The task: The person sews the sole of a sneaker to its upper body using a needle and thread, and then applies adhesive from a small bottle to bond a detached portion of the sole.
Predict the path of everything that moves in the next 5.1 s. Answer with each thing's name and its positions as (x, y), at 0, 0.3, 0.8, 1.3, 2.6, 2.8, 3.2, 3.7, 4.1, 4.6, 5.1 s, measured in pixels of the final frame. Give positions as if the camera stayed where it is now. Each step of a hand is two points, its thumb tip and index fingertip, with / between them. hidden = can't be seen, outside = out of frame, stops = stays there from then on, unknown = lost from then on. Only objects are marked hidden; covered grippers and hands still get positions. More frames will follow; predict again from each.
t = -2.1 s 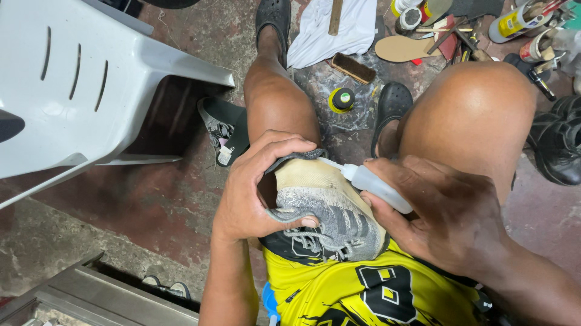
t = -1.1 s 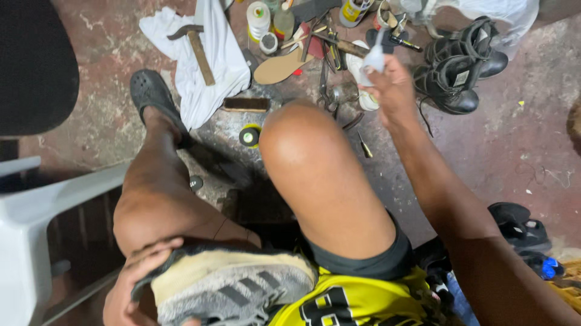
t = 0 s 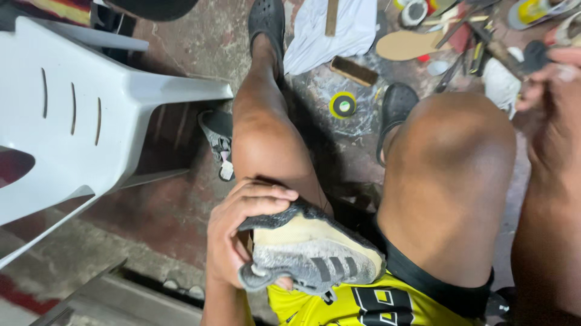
gray knit sneaker with cream and black sole: (309, 251) (306, 278) (290, 284) (292, 275) (294, 271) (294, 272) (295, 271) (291, 269) (287, 268) stops
left hand: (296, 282)/(282, 205) (295, 289)/(283, 217) (287, 294)/(266, 229) (295, 282)/(268, 225) (299, 283)/(270, 229) (298, 282)/(271, 229) (301, 280)/(272, 226) (301, 275)/(268, 223) (301, 277)/(262, 221) (302, 270)/(256, 217) (306, 269)/(263, 223)
right hand: (535, 81)/(531, 70) (317, 222)/(301, 204) (293, 259)/(290, 216) (293, 255)/(294, 222) (298, 255)/(297, 224) (298, 257)/(297, 225) (296, 253)/(296, 218) (295, 253)/(294, 210) (291, 249)/(291, 214) (291, 246)/(289, 207) (293, 253)/(288, 214)

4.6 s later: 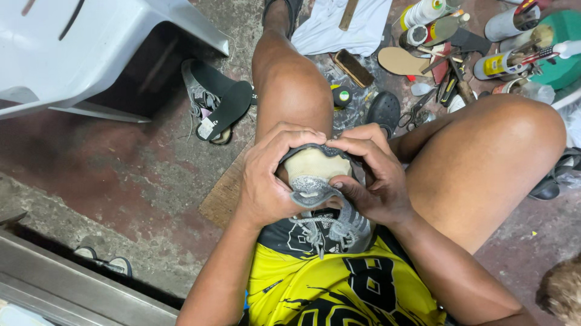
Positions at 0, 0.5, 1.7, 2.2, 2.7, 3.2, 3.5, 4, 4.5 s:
gray knit sneaker with cream and black sole: (325, 195) (326, 197) (341, 207) (358, 219) (377, 235) (377, 238) (376, 235) (359, 229) (328, 234)
left hand: (344, 202)/(319, 136) (345, 203)/(319, 147) (356, 206)/(334, 141) (355, 191)/(339, 118) (392, 248)/(402, 159) (386, 249)/(409, 165) (392, 247)/(416, 165) (349, 240)/(391, 164) (247, 222)/(310, 147)
right hand: (327, 182)/(334, 144) (332, 187)/(333, 150) (353, 185)/(341, 138) (382, 217)/(338, 155) (396, 148)/(339, 152) (388, 169)/(343, 166) (389, 170)/(346, 171) (379, 174)/(335, 169) (386, 236)/(347, 165)

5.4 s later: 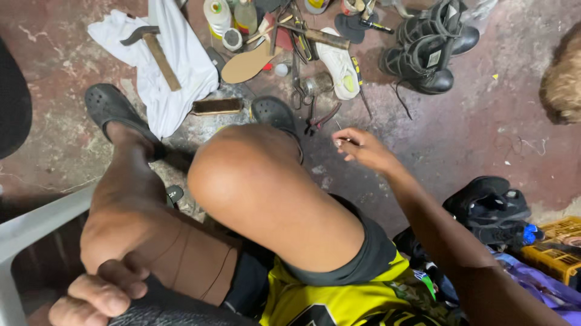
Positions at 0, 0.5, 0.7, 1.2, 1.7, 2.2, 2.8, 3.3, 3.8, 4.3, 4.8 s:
gray knit sneaker with cream and black sole: (172, 310) (155, 313) (155, 317) outside outside outside outside outside outside outside outside
stitching awl with brass collar: hidden (343, 147) (329, 147) (338, 121) (259, 247) outside outside (214, 323) outside (179, 314) (176, 303)
left hand: (72, 323)/(91, 315) outside/(71, 303) outside/(109, 269) outside/(91, 288) outside/(108, 314) outside outside outside outside outside/(154, 295) outside/(164, 283)
right hand: (339, 142)/(333, 136) (330, 122)/(330, 124) (325, 140)/(334, 134) (332, 123)/(334, 136) (273, 245)/(246, 240) outside (246, 310)/outside (242, 300)/outside (234, 310)/outside (238, 280)/(175, 310) (222, 293)/(188, 301)

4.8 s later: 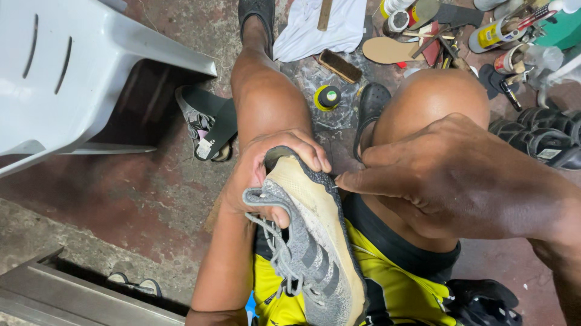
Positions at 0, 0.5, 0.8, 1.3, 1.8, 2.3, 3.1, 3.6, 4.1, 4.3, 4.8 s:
gray knit sneaker with cream and black sole: (309, 237) (297, 239) (298, 242) (295, 245) (297, 244) (299, 242) (307, 238) (308, 241) (309, 234) (305, 233) (306, 229)
stitching awl with brass collar: (337, 186) hidden hidden hidden hidden hidden (334, 191) (346, 190) (341, 187) (338, 189) (374, 193)
left hand: (290, 231)/(312, 169) (246, 232)/(296, 175) (243, 236)/(292, 175) (240, 242)/(290, 180) (242, 244)/(293, 180) (240, 242)/(295, 179) (292, 237)/(310, 172) (299, 241)/(320, 170) (309, 229)/(318, 167) (310, 230)/(316, 169) (316, 229)/(322, 161)
right hand: (380, 202)/(350, 190) (373, 221)/(332, 192) (397, 234)/(331, 192) (374, 225)/(325, 194) (376, 226)/(326, 197) (375, 224)/(325, 194) (375, 211)/(349, 187) (382, 197)/(345, 187) (370, 193)/(355, 186) (361, 195)/(343, 187) (353, 187)/(360, 183)

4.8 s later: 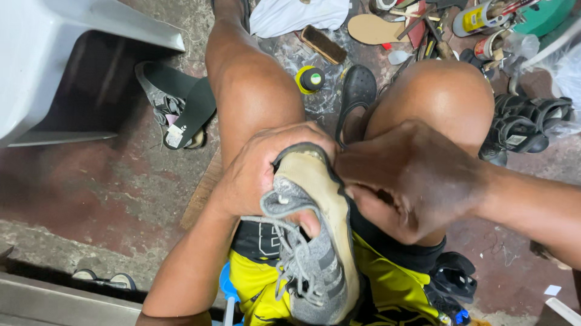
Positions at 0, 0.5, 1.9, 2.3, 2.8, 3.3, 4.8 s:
gray knit sneaker with cream and black sole: (310, 235) (337, 210) (354, 191) (347, 187) (337, 184) (332, 184) (338, 184)
stitching awl with brass collar: (381, 195) (407, 157) (439, 158) (389, 157) (382, 155) hidden (403, 144)
left hand: (321, 235)/(327, 160) (354, 216)/(371, 137) (310, 172)/(322, 170) (318, 161)/(316, 166) (314, 160)/(310, 173) (310, 161)/(307, 167) (318, 162)/(316, 162)
right hand: (357, 187)/(366, 184) (400, 164)/(395, 157) (416, 156)/(413, 151) (392, 165)/(403, 157) (382, 167)/(395, 156) (392, 159)/(389, 150) (388, 164)/(429, 145)

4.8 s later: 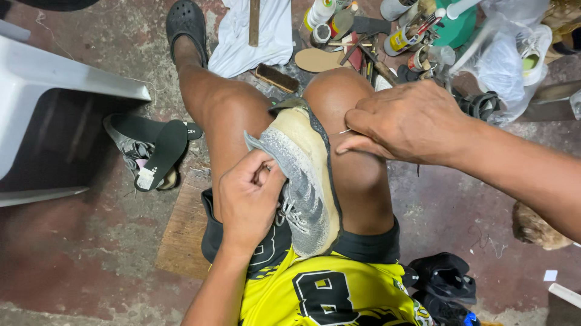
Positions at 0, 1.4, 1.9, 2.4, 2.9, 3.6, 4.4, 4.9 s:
gray knit sneaker with cream and black sole: (304, 179) (315, 178) (341, 187) (332, 192) (326, 193) (286, 180) stops
stitching awl with brass collar: (350, 131) (363, 128) (336, 140) (371, 140) (401, 139) (387, 153) (368, 171) (352, 185)
black sewing thread: hidden (349, 130) (360, 128) (354, 121) (359, 117) (317, 144) (271, 174) (331, 174)
left hand: (283, 164)/(282, 164) (289, 175)/(278, 160) (336, 146)/(334, 143) (332, 153)/(328, 129) (342, 121)/(327, 116) (294, 156)/(290, 150) (245, 188)/(236, 165) (318, 178)/(320, 135)
right hand: (341, 151)/(371, 128) (369, 135)/(395, 125) (342, 175)/(353, 159) (368, 134)/(379, 136) (377, 136)/(380, 145) (360, 156)/(356, 152) (312, 169)/(315, 163) (359, 186)/(350, 189)

